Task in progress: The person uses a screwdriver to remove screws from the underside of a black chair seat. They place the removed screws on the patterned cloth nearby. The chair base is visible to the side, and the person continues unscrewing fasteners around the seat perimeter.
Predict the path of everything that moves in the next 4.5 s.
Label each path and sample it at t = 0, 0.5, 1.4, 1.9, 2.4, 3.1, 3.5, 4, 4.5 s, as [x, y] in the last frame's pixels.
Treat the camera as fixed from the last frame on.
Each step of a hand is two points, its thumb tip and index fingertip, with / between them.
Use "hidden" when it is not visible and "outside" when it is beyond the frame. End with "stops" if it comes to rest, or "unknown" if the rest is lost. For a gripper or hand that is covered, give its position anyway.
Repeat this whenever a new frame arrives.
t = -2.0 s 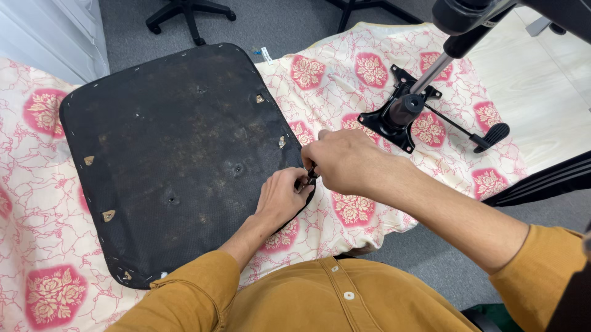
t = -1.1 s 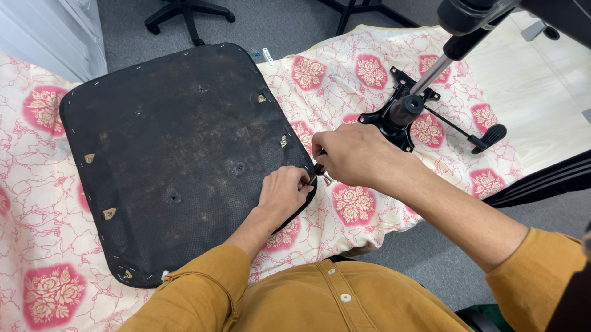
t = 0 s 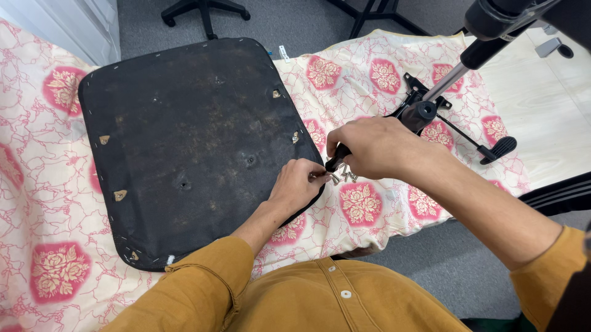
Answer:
black-handled screwdriver: [336, 160] [329, 167] [333, 160] [337, 166] [332, 163] [336, 158] [333, 164] [341, 158] [319, 115]
left hand: [327, 177]/[327, 175] [323, 179]/[324, 172] [306, 197]/[285, 156] [306, 197]/[286, 156] [303, 202]/[288, 155] [304, 203]/[291, 159] [305, 199]/[312, 178] [306, 201]/[313, 178] [301, 171]/[291, 137]
right hand: [353, 161]/[337, 154] [327, 155]/[338, 152] [344, 163]/[335, 154] [331, 154]/[347, 154] [339, 167]/[335, 160] [343, 168]/[333, 150] [345, 167]/[335, 161] [343, 159]/[347, 154] [328, 120]/[317, 114]

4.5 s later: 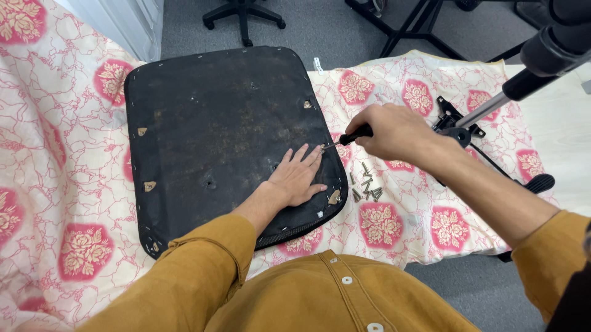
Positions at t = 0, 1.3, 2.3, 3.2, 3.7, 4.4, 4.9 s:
black-handled screwdriver: [352, 136] [341, 134] [337, 134] [342, 126] [339, 128] [336, 127] [333, 128]
right hand: [360, 143]/[349, 135] [340, 130]/[343, 128] [340, 137]/[338, 132] [353, 126]/[347, 117] [334, 133]/[343, 118] [344, 126]/[340, 120] [341, 124]/[337, 121]

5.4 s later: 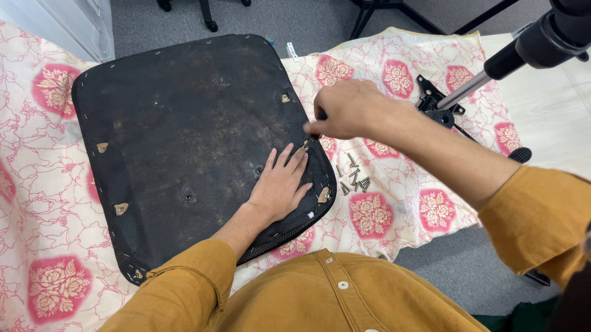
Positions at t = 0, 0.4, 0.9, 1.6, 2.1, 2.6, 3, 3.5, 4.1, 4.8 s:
black-handled screwdriver: [317, 129] [321, 125] [318, 130] [321, 127] [325, 99] [309, 110] [306, 112] [316, 112] [340, 71] [318, 64]
small metal screw: hidden hidden hidden hidden [294, 126] [282, 136] [279, 139] [282, 151] [308, 106] [294, 87]
left hand: [310, 186]/[303, 155] [309, 186]/[303, 155] [308, 186]/[303, 155] [310, 187]/[306, 154] [284, 142]/[289, 136] [291, 137]/[288, 132] [287, 137]/[284, 137] [295, 149]/[284, 152] [283, 152]/[270, 127] [301, 138]/[284, 105]
right hand: [311, 130]/[328, 121] [331, 126]/[324, 118] [319, 118]/[333, 120] [322, 126]/[334, 118] [331, 92]/[337, 89] [312, 106]/[319, 101] [309, 114]/[317, 104] [323, 116]/[318, 94] [350, 69]/[346, 53] [324, 64]/[320, 50]

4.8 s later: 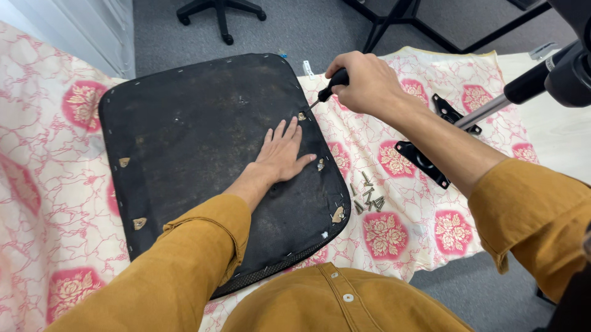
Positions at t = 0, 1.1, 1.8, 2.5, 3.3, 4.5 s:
black-handled screwdriver: [330, 89] [323, 87] [312, 88] [306, 88] [311, 87] [324, 86]
left hand: [313, 158]/[296, 125] [311, 149]/[299, 115] [312, 146]/[298, 115] [311, 146]/[297, 114] [314, 148]/[298, 116] [319, 156]/[300, 116]
right hand: [336, 90]/[332, 76] [330, 86]/[325, 72] [320, 87]/[309, 78] [310, 85]/[304, 84] [312, 83]/[315, 65] [334, 86]/[325, 76]

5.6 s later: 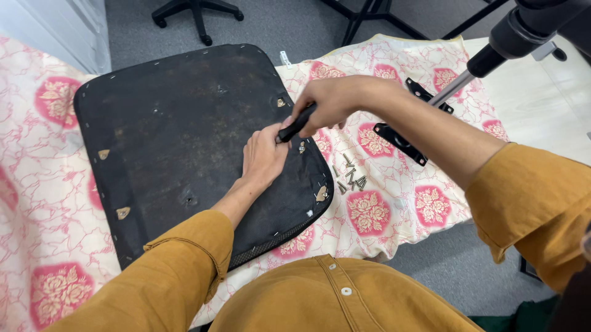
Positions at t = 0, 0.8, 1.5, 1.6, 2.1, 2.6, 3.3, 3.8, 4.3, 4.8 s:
black-handled screwdriver: [291, 130] [280, 148] [275, 155] [274, 155] [268, 158] [229, 159] [238, 146] [231, 140] [229, 133] [217, 123]
small metal screw: hidden hidden hidden hidden hidden [316, 148] [244, 171] [203, 164] [161, 157] [118, 150]
left hand: [282, 139]/[286, 142] [275, 167]/[270, 192] [271, 175]/[267, 195] [270, 174]/[267, 194] [266, 177]/[263, 197] [236, 179]/[248, 198] [241, 166]/[244, 182] [238, 166]/[240, 172] [213, 173]/[209, 157] [125, 152]/[120, 146]
right hand: [306, 136]/[294, 126] [356, 169]/[354, 166] [351, 184]/[354, 176] [351, 182]/[354, 176] [341, 174]/[343, 169] [323, 154]/[325, 150] [246, 166]/[246, 156] [241, 159]/[242, 141] [234, 108]/[241, 111] [216, 119]/[220, 112]

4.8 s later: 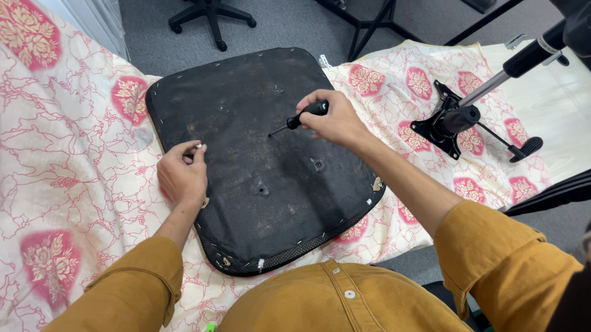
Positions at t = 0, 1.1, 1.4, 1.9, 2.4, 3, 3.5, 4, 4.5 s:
black-handled screwdriver: [298, 120] [285, 133] [284, 135] [285, 134] [284, 134] [220, 99] [176, 114] [165, 115] hidden
small metal screw: [197, 147] [177, 145] [178, 145] [176, 146] [180, 145] [175, 144] [170, 144] [177, 143] hidden
left hand: [203, 149]/[198, 143] [181, 146]/[177, 136] [184, 146]/[175, 145] [181, 146]/[178, 139] [181, 148]/[178, 132] [181, 141]/[173, 138] [178, 143]/[169, 135] [181, 143]/[173, 138] [179, 145]/[173, 143]
right hand: [301, 116]/[300, 110] [291, 140]/[282, 128] [292, 142]/[282, 129] [292, 144]/[284, 130] [290, 141]/[283, 127] [216, 90]/[224, 80] [165, 107]/[171, 97] [154, 108]/[156, 88] [120, 102]/[134, 92]

